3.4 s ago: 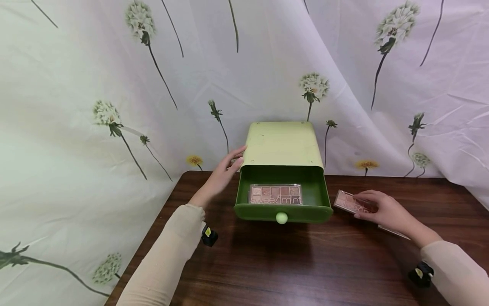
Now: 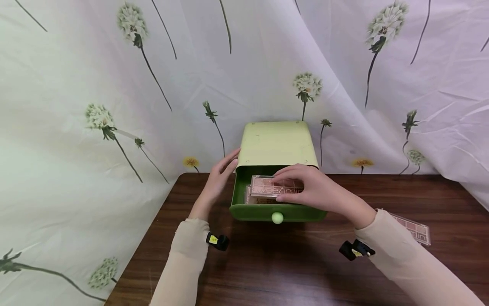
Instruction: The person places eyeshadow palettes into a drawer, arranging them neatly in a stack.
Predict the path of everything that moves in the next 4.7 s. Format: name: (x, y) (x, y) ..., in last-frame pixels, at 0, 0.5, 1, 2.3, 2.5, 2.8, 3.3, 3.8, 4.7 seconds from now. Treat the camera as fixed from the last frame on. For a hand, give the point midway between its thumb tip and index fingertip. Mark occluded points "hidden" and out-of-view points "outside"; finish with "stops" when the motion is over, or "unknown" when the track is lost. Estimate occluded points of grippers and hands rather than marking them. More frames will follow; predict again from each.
pink eyeshadow palette: (406, 228) (406, 228) (406, 228) (406, 228) (406, 228) (406, 228) (406, 228) (399, 226) (396, 223)
right hand: (264, 192) (260, 196) (260, 193) (315, 196) (331, 200) (348, 205) (377, 212) (391, 217) (389, 227)

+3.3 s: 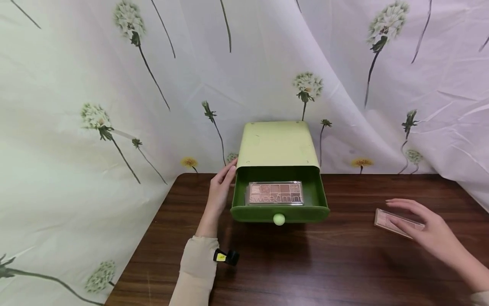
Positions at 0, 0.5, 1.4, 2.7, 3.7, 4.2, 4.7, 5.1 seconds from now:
pink eyeshadow palette: (400, 224) (402, 227) (400, 224) (387, 219) (350, 198) (318, 186) (289, 184) (278, 188)
right hand: (378, 213) (391, 217) (389, 227) (379, 223) (345, 207) (313, 193) (282, 188) (269, 193)

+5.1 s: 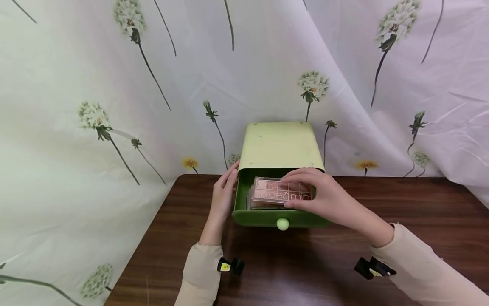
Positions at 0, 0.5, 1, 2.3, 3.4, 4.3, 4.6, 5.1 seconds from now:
pink eyeshadow palette: (283, 191) (281, 196) (281, 197) (280, 173) stops
green drawer with round knob: (283, 208) (283, 208) (283, 208) (283, 208) (283, 205) (282, 190) (282, 187) (282, 183)
right hand: (273, 196) (270, 199) (273, 194) (275, 233) (273, 223) (270, 203) (269, 199) (269, 191)

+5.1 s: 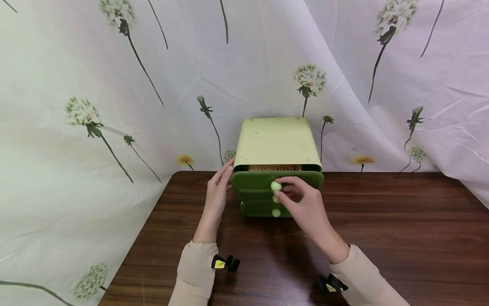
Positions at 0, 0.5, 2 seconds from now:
right hand: (264, 189) (264, 183) (299, 183)

